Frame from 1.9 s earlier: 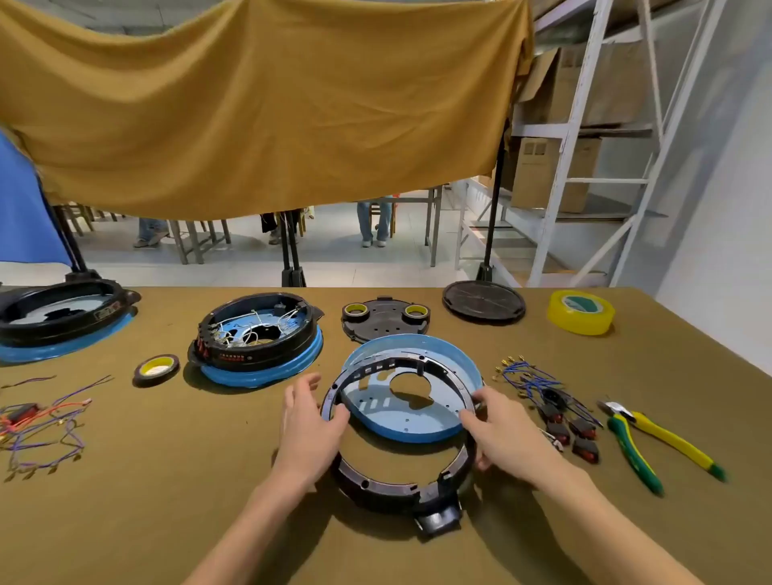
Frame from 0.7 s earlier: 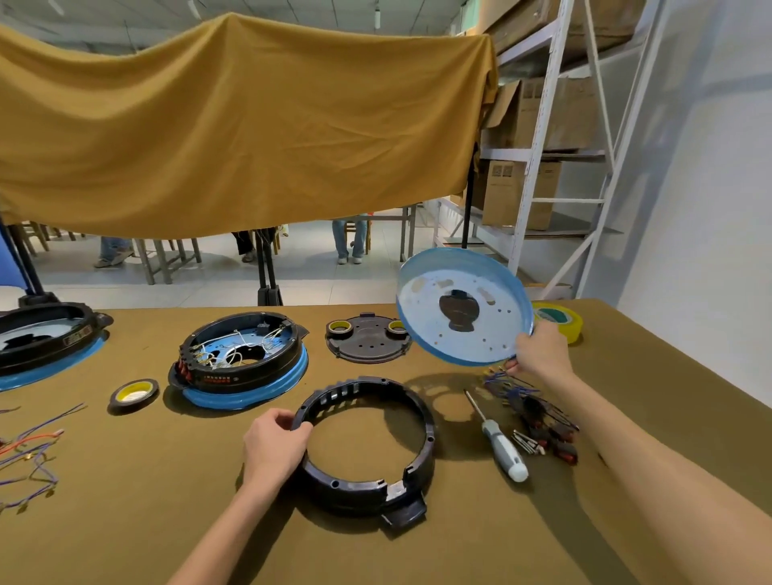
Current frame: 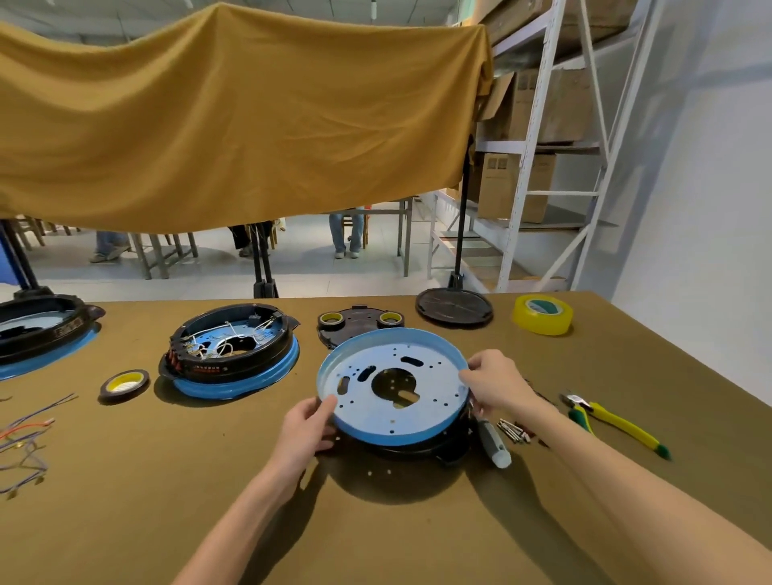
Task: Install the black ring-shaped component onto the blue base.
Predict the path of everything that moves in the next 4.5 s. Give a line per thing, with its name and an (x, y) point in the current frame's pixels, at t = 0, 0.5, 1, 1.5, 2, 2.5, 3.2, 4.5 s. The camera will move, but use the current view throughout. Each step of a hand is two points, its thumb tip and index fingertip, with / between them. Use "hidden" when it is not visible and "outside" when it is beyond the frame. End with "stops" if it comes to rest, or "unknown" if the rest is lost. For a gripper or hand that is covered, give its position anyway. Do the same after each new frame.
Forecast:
black plastic ring: (404, 444) (404, 444) (406, 406) (437, 368) (496, 311) (455, 349) (418, 366) (390, 342)
blue round base: (393, 386) (403, 382) (333, 364) (306, 334) (380, 390) (390, 403) stops
left hand: (334, 394)/(326, 393) (343, 393)/(334, 384) (284, 389)/(284, 389) (261, 361)/(250, 358) (353, 438)/(359, 403) (375, 413)/(375, 411) (370, 359)/(375, 364) (344, 361)/(330, 338)
right hand: (468, 375)/(464, 380) (470, 379)/(469, 380) (423, 410)/(424, 405) (443, 390)/(447, 384) (498, 333)/(505, 332) (450, 376)/(455, 365) (422, 418)/(431, 398) (449, 357)/(440, 342)

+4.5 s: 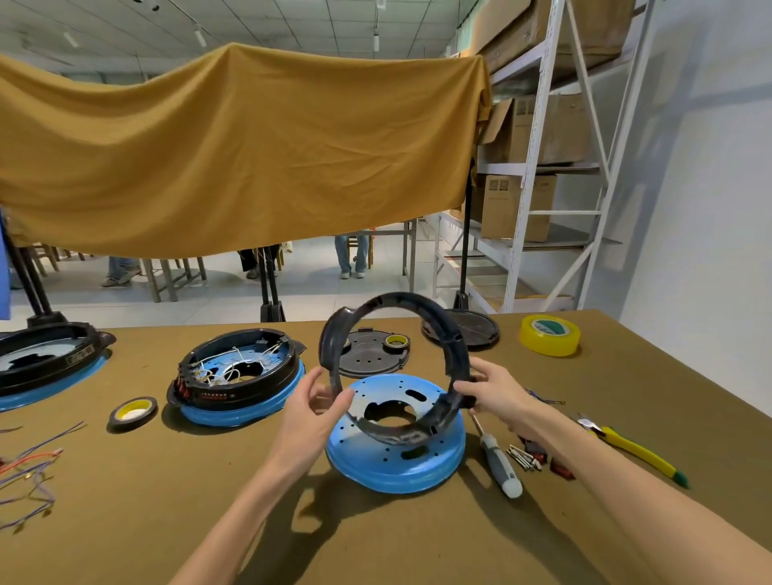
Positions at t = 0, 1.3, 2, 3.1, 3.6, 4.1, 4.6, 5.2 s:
black plastic ring: (396, 367) (397, 414) (387, 413) (394, 416) (396, 421) (398, 417) (395, 418) (381, 407)
left hand: (350, 388)/(336, 365) (332, 403)/(330, 399) (305, 411)/(311, 411) (331, 433)/(324, 403) (344, 445)/(323, 387) (352, 452)/(322, 387) (357, 463)/(327, 386) (354, 461)/(339, 398)
right hand: (456, 382)/(446, 367) (440, 394)/(440, 367) (429, 381)/(453, 364) (448, 382)/(437, 371) (435, 390)/(450, 383) (439, 374)/(412, 359) (429, 388)/(415, 362) (395, 456)/(392, 453)

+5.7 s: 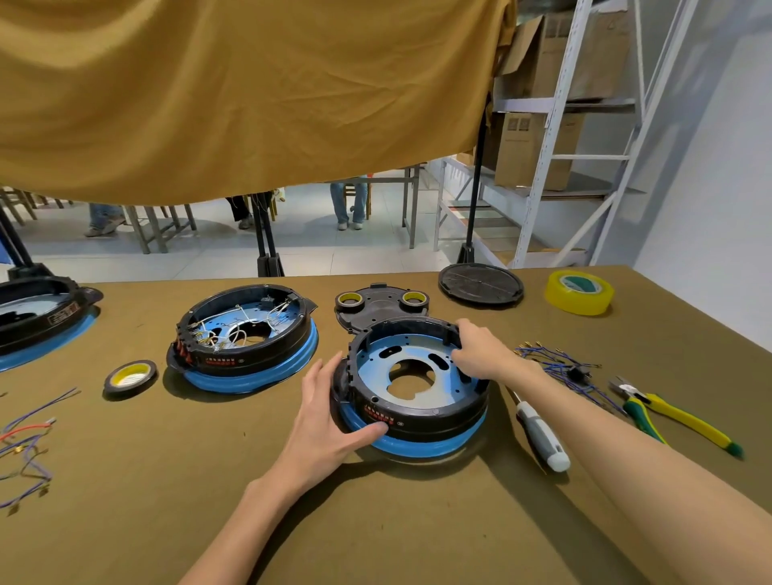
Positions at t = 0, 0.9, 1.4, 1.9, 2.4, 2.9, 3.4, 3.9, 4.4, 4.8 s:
black plastic ring: (416, 378) (414, 372) (416, 373) (419, 375) (419, 374) (416, 364) (418, 368) (415, 375) (414, 385) (409, 394)
blue round base: (413, 394) (411, 389) (412, 389) (414, 388) (415, 387) (415, 387) (414, 386) (418, 388) (410, 412) (410, 412)
left hand: (387, 428)/(348, 355) (382, 427)/(342, 394) (383, 431)/(349, 394) (385, 431)/(353, 390) (385, 431)/(354, 386) (383, 428)/(345, 372) (379, 423)/(341, 365) (351, 400)/(344, 365) (328, 373)/(331, 373) (351, 344)/(359, 355)
right hand: (455, 353)/(453, 341) (447, 329)/(427, 312) (446, 327)/(427, 313) (453, 332)/(434, 318) (456, 331)/(442, 315) (450, 316)/(436, 298) (456, 322)/(444, 306) (469, 351)/(473, 349) (455, 343)/(438, 328) (441, 333)/(434, 339)

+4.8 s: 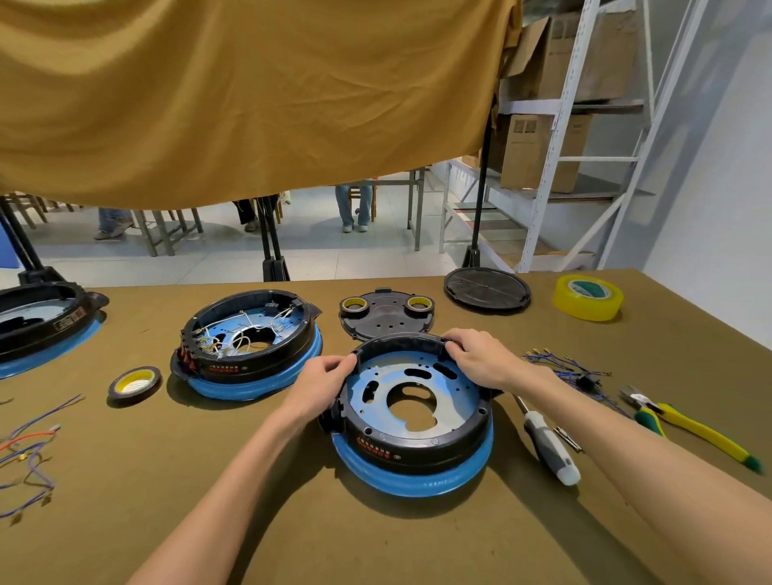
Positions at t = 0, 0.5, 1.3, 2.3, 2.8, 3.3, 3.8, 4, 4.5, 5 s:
black plastic ring: (414, 402) (413, 401) (415, 402) (411, 403) (413, 414) (411, 419) (411, 420) (410, 420) (403, 416) (436, 427)
left hand: (354, 352)/(363, 362) (348, 356)/(355, 363) (352, 357)/(359, 385) (363, 361)/(356, 350) (372, 388)/(333, 357) (392, 384)/(373, 351) (382, 393)/(358, 357) (387, 396)/(359, 353) (428, 368)/(441, 332) (396, 378)/(401, 341)
right hand: (446, 340)/(439, 346) (441, 340)/(434, 344) (442, 342)/(432, 338) (469, 373)/(483, 367) (451, 350)/(474, 339) (458, 366)/(465, 384) (457, 362)/(466, 389) (452, 358)/(453, 381) (472, 366)/(480, 391) (464, 362)/(469, 382)

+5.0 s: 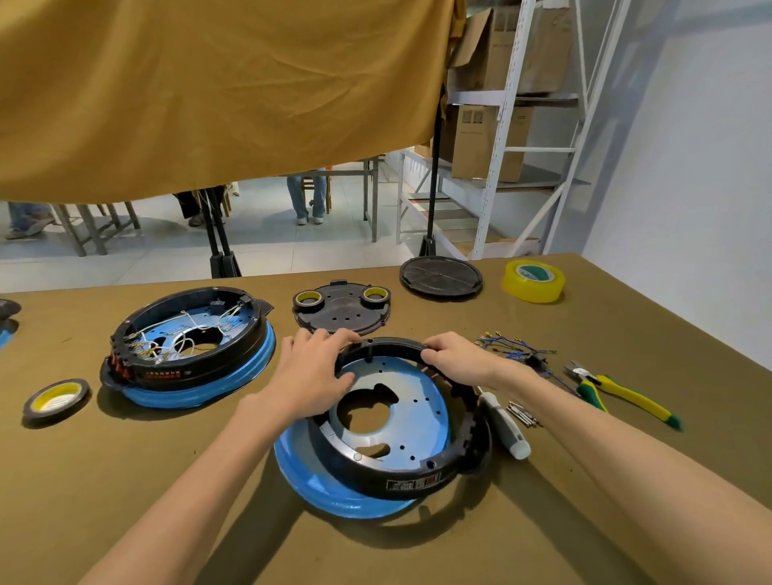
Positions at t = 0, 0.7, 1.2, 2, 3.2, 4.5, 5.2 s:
black plastic ring: (396, 416) (368, 417) (366, 409) (365, 414) (355, 422) (405, 430) (388, 414)
blue round base: (362, 434) (362, 434) (362, 434) (362, 434) (350, 445) (406, 452) (398, 453)
left hand: (354, 371)/(358, 332) (350, 347)/(355, 341) (348, 344)/(352, 336) (338, 346)/(345, 341) (286, 364)/(282, 368) (345, 360)/(354, 370) (335, 370)/(349, 351)
right hand: (420, 350)/(426, 369) (424, 356)/(436, 368) (419, 353)/(428, 371) (413, 357)/(425, 378) (398, 376)/(395, 359) (397, 380)/(406, 336) (442, 380)/(451, 381)

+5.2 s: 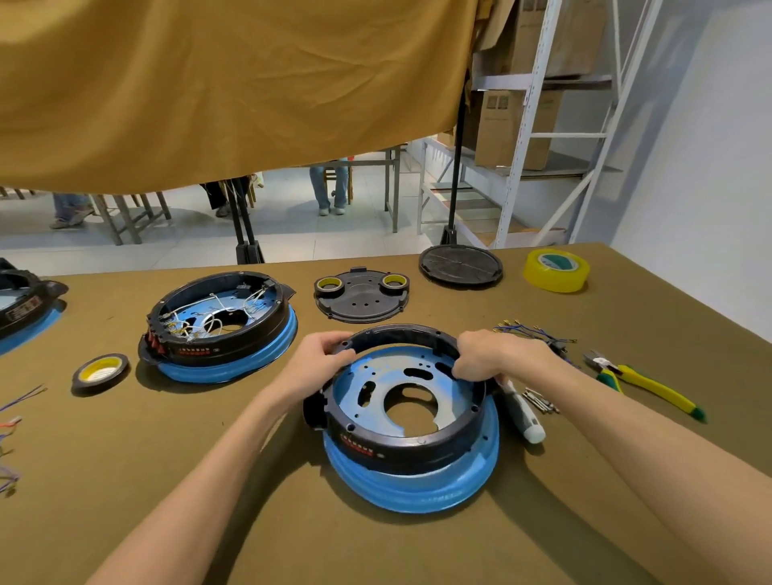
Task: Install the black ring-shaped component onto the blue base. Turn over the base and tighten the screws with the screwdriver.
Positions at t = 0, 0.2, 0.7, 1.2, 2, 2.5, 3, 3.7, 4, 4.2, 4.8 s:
black plastic ring: (403, 396) (412, 409) (416, 415) (416, 417) (415, 420) (397, 396) (398, 396) (390, 395) stops
blue round base: (410, 427) (410, 427) (410, 427) (410, 427) (413, 439) (396, 416) (395, 415) (399, 421) stops
small metal screw: hidden hidden hidden hidden hidden hidden hidden hidden hidden (527, 395) (483, 341)
left hand: (352, 352)/(366, 334) (350, 360)/(367, 345) (353, 367)/(364, 353) (356, 365)/(371, 354) (361, 358)/(368, 348) (344, 365)/(349, 362) (342, 365)/(350, 363) (449, 345)/(451, 322) (438, 344)/(445, 323) (435, 343)/(443, 326) (427, 342)/(424, 312)
right hand: (456, 365)/(466, 366) (454, 369)/(458, 362) (457, 378)/(463, 366) (451, 379)/(463, 363) (452, 376)/(464, 364) (448, 365)/(454, 355) (452, 357)/(458, 357) (522, 364)/(514, 369) (550, 391)/(547, 389) (527, 390)/(524, 388) (488, 333)/(480, 329)

